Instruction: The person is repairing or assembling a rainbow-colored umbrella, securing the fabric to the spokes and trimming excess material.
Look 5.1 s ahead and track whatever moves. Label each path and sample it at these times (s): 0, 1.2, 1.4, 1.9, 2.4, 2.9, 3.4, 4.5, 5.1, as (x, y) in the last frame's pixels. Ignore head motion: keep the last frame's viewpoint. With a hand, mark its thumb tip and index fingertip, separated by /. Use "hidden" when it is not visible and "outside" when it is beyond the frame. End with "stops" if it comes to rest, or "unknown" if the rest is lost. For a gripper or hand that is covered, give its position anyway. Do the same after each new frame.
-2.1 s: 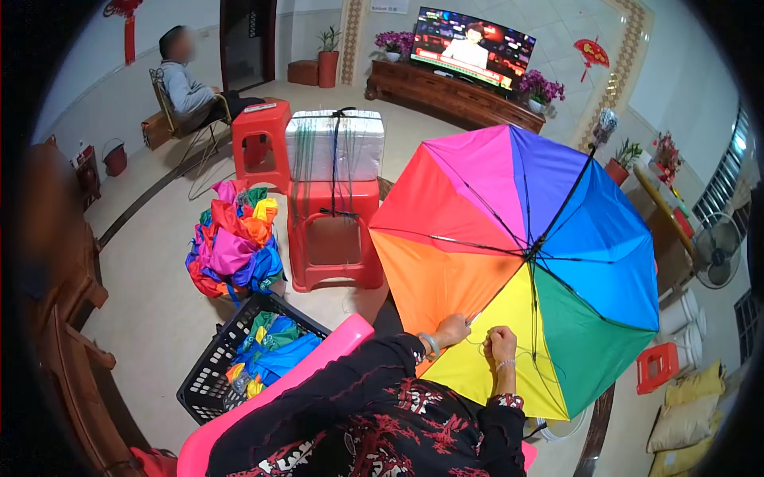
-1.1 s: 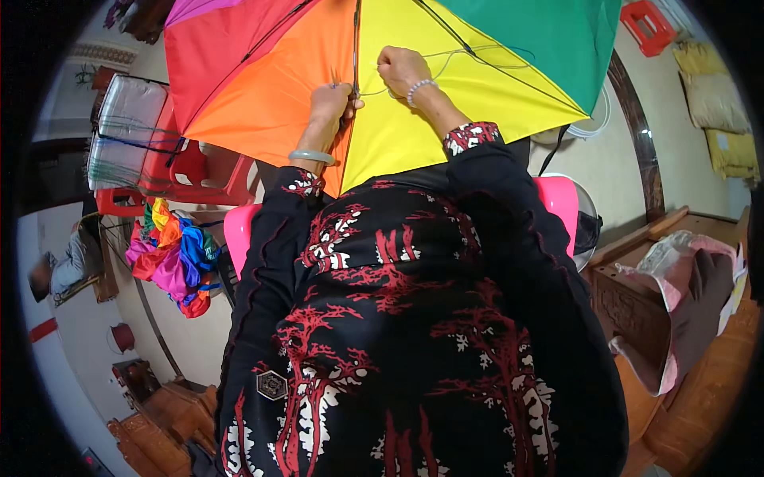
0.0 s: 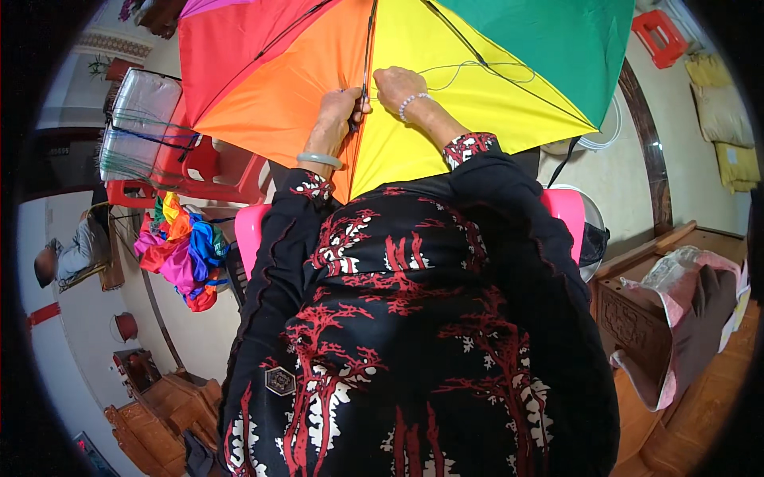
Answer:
rainbow umbrella: (388, 42) (385, 23) stops
small blue thread snips: (353, 117) (354, 116) (357, 117) (358, 117) (355, 116) (355, 118) (354, 117) (349, 99) (354, 99)

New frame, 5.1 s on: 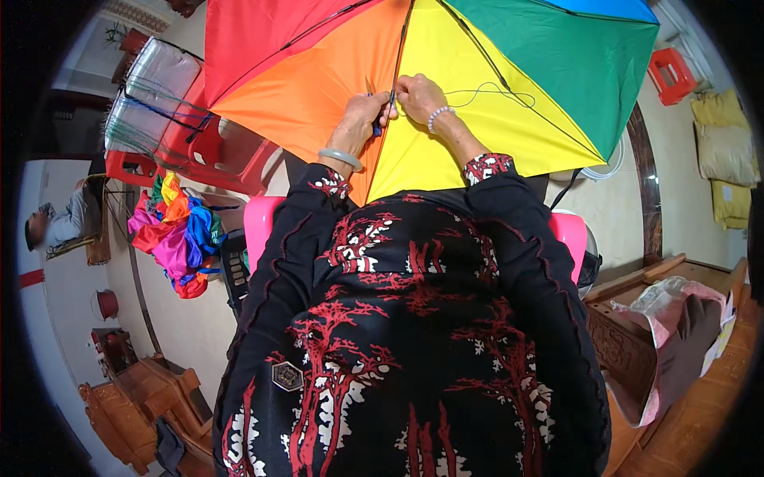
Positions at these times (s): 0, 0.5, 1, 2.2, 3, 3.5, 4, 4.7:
rainbow umbrella: (418, 33) (411, 19) (412, 8) outside outside outside (412, 3) (418, 9)
needle with dark thread: (396, 91) (467, 3) hidden hidden hidden hidden hidden (442, 32)
small blue thread snips: (374, 105) (374, 108) (376, 98) (379, 96) (385, 98) (397, 94) (393, 92) (379, 98)
left hand: (387, 94)/(390, 105) (381, 96)/(387, 104) (392, 98)/(392, 107) (391, 107)/(391, 113) (397, 110)/(394, 119) (397, 106)/(395, 99) (402, 103)/(401, 103) (394, 108)/(389, 116)
right hand: (403, 92)/(402, 91) outside unknown

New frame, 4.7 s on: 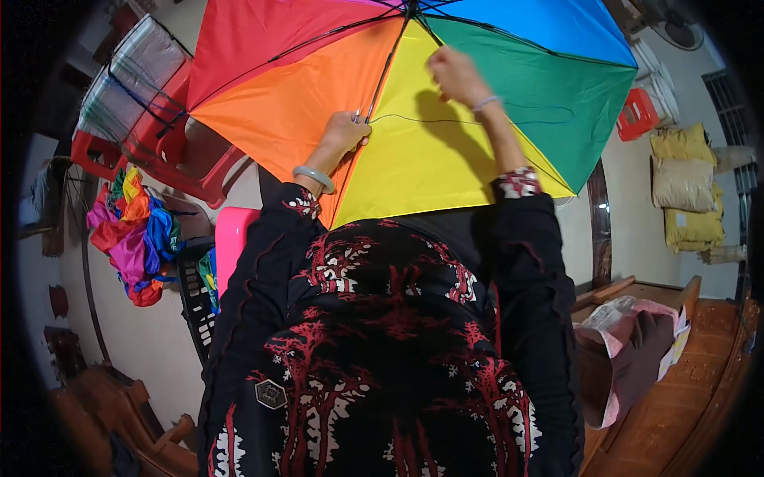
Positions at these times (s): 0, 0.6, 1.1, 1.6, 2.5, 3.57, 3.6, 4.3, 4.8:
rainbow umbrella: (412, 36) (410, 40) (412, 34) (409, 28) (407, 28) (408, 36) (408, 36) (405, 27) (407, 21)
needle with dark thread: (431, 62) (383, 112) (382, 105) (369, 113) (627, 81) (452, 79) (454, 79) (485, 68) (483, 52)
small blue thread snips: (357, 117) (350, 109) (355, 102) (340, 98) (355, 103) (355, 105) (355, 105) (368, 108) (368, 113)
left hand: (370, 128)/(364, 136) (365, 119)/(365, 127) (375, 112)/(374, 119) (363, 101)/(363, 108) (372, 106)/(368, 119) (371, 117)/(365, 126) (372, 117)/(365, 126) (368, 122)/(357, 117) (382, 113)/(377, 113)
right hand: (430, 65)/(429, 66) (384, 119)/(387, 120) (387, 103)/(391, 105) (373, 124)/(373, 122) (640, 70)/(641, 70) (447, 82)/(452, 82) (453, 80)/(458, 81) (490, 66)/(496, 68) (486, 52)/(490, 54)

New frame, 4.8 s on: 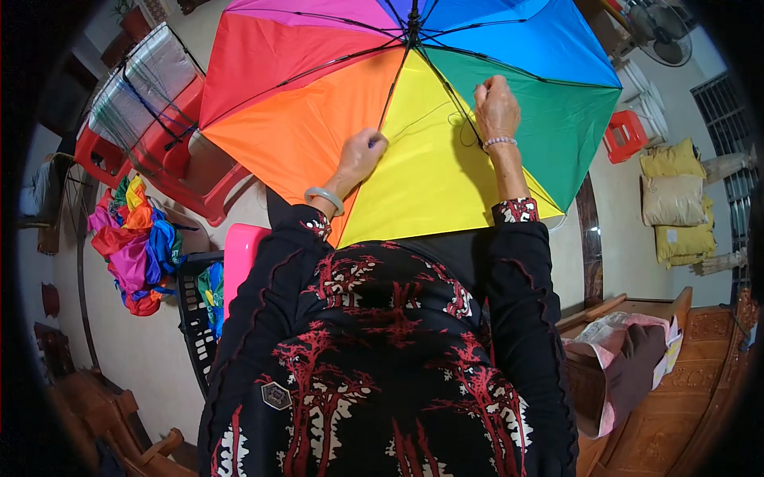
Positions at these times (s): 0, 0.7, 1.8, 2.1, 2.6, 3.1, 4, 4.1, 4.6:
needle with dark thread: (481, 86) (389, 147) (412, 99) (548, 72) (392, 132) (404, 97) (518, 87) (523, 89) (525, 85)
small blue thread snips: (372, 141) (342, 125) (351, 127) (358, 125) (354, 127) (354, 129) (351, 131) (357, 130) (374, 139)
left hand: (386, 141)/(380, 142) (362, 126)/(361, 138) (366, 132)/(362, 143) (371, 129)/(367, 139) (371, 131)/(366, 141) (372, 133)/(367, 144) (369, 139)/(365, 149) (374, 139)/(370, 150) (379, 146)/(373, 145)
right hand: (484, 86)/(487, 87) (391, 154)/(393, 149) (423, 79)/(422, 80) (573, 48)/(566, 44) (392, 136)/(396, 133) (407, 91)/(410, 93) (519, 86)/(521, 89) (524, 86)/(524, 90) (527, 83)/(528, 86)

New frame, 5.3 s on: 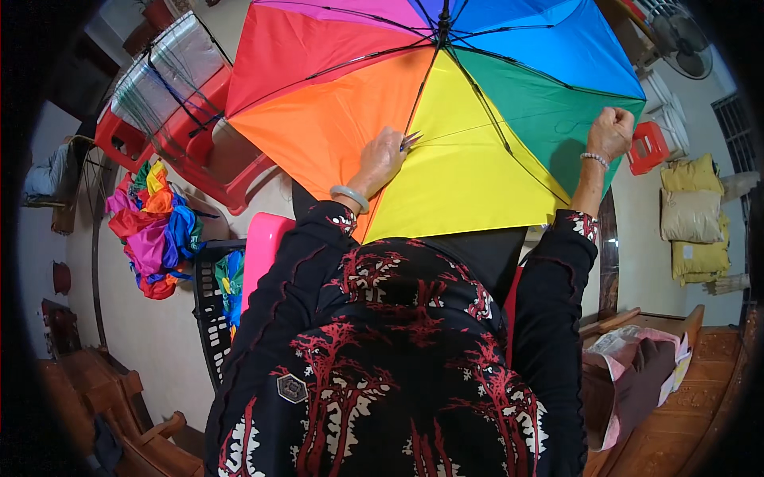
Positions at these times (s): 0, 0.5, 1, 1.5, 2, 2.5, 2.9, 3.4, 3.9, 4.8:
needle with dark thread: (606, 113) (568, 100) (407, 141) (403, 135) (411, 149) (412, 145) (408, 146) (415, 141) (409, 143) (410, 147)
small blue thread snips: (408, 142) (381, 124) (385, 128) (394, 131) (405, 145) stops
left hand: (408, 148)/(399, 144) (390, 130)/(394, 130) (388, 137)/(393, 137) (400, 137)/(395, 142) (406, 155)/(401, 155) (401, 154)/(396, 152) (407, 155)/(398, 154) (404, 153)/(400, 151) (407, 154)/(397, 154) (401, 156)/(394, 154)
right hand: (610, 109)/(608, 111) (573, 97)/(585, 93) (412, 145)/(414, 141) (406, 141)/(410, 141) (415, 150)/(417, 152) (413, 149)/(415, 150) (410, 150)/(415, 150) (414, 145)/(416, 149) (411, 146)/(413, 148) (413, 150)/(412, 154)

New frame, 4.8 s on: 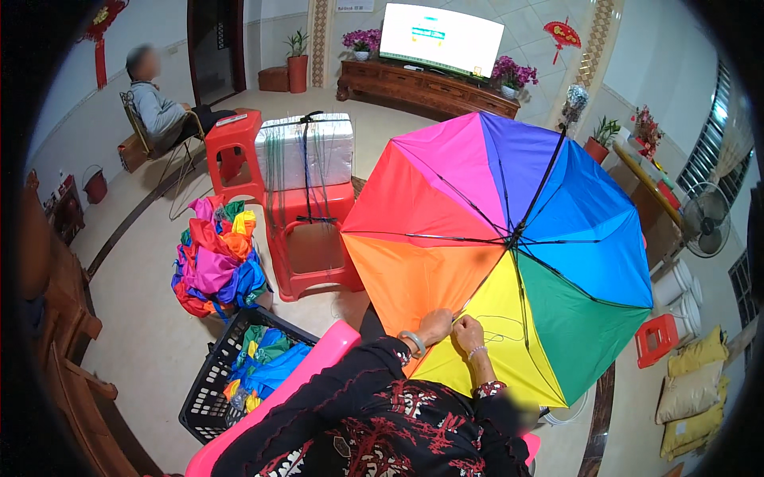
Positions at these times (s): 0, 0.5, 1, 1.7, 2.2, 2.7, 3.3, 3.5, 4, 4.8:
rainbow umbrella: (507, 244) (508, 244) (509, 247) (510, 250) (507, 252) (507, 258) (506, 260) (504, 261) (506, 256) (509, 248)
small blue thread snips: (455, 316) (455, 316) hidden hidden (447, 308) (446, 309) (444, 302) (443, 302) hidden hidden

